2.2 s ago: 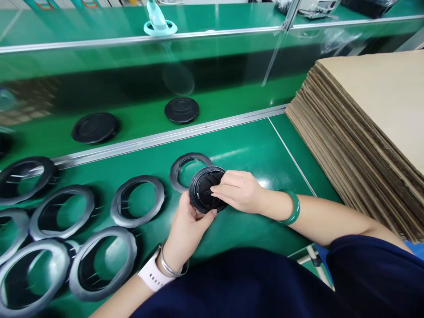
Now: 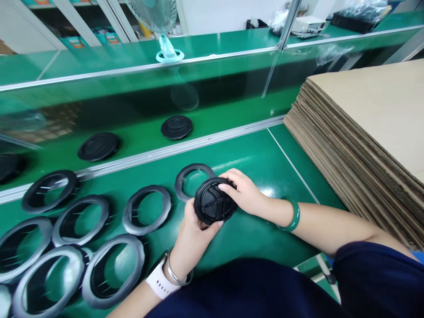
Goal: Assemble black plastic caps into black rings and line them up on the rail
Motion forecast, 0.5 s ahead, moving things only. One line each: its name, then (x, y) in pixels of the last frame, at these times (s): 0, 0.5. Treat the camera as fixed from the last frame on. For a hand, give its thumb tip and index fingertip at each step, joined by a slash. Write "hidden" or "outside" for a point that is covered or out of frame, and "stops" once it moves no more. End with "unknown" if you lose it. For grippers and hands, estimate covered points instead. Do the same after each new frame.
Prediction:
right hand: (221, 184)/(218, 181) (219, 191)/(224, 188)

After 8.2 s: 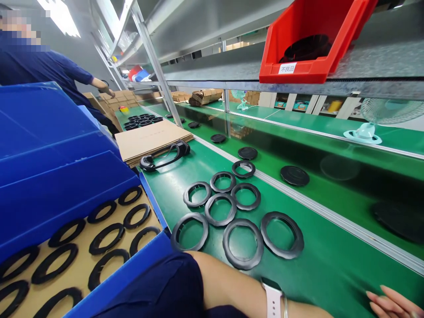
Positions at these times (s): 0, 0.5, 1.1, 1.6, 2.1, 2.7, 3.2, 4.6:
black plastic ring: hidden hidden outside outside outside outside (352, 284) (351, 287)
black plastic cap: hidden hidden outside outside outside outside (400, 291) (385, 296)

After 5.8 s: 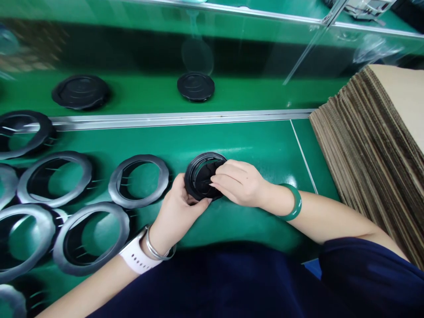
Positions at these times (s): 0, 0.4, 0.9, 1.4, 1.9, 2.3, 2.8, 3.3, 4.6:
black plastic ring: (206, 177) (203, 178) (204, 179) (206, 179) (208, 180) (208, 180) (208, 181) (200, 177) (178, 201)
black plastic cap: (207, 179) (201, 180) (201, 181) (207, 181) (209, 180) (209, 181) (208, 181) (200, 177) (177, 202)
right hand: (214, 183)/(214, 185) (213, 183)/(212, 184) (213, 184)/(212, 184) (214, 184)/(213, 185) (213, 185)/(213, 186) (215, 183)/(202, 177) (215, 182)/(202, 175) (218, 162)/(214, 151) (217, 186)/(213, 167)

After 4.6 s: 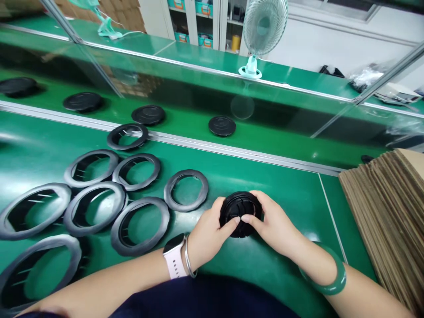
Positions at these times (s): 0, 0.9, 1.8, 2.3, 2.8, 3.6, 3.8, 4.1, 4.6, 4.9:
black plastic ring: (241, 214) (278, 171) (290, 133) (261, 132) stops
black plastic cap: (241, 214) (278, 171) (290, 132) (261, 131) stops
black plastic ring: (186, 190) (186, 190) hidden hidden (252, 229) (248, 221) stops
left hand: (237, 217)/(235, 206) (233, 226)/(244, 208) unknown
right hand: (245, 214)/(245, 196) (281, 169)/(274, 166) (273, 151)/(273, 141) (277, 153)/(277, 144) (275, 154)/(274, 144) (272, 156)/(271, 144) (272, 157)/(270, 144) stops

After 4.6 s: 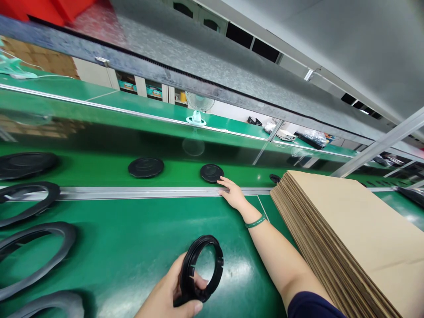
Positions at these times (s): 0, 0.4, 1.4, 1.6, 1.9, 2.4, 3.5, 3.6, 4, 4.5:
black plastic ring: (202, 269) (202, 269) (206, 274) (206, 273) (205, 272) (202, 262) (190, 251) stops
black plastic cap: (274, 178) (274, 178) (262, 179) (260, 180) (254, 176) (238, 181) (190, 247) stops
left hand: (198, 302)/(196, 255) (198, 302)/(196, 255) (194, 310)/(202, 269) (195, 310)/(201, 270) (197, 307)/(201, 272) (197, 287)/(197, 274) (192, 275)/(181, 256) stops

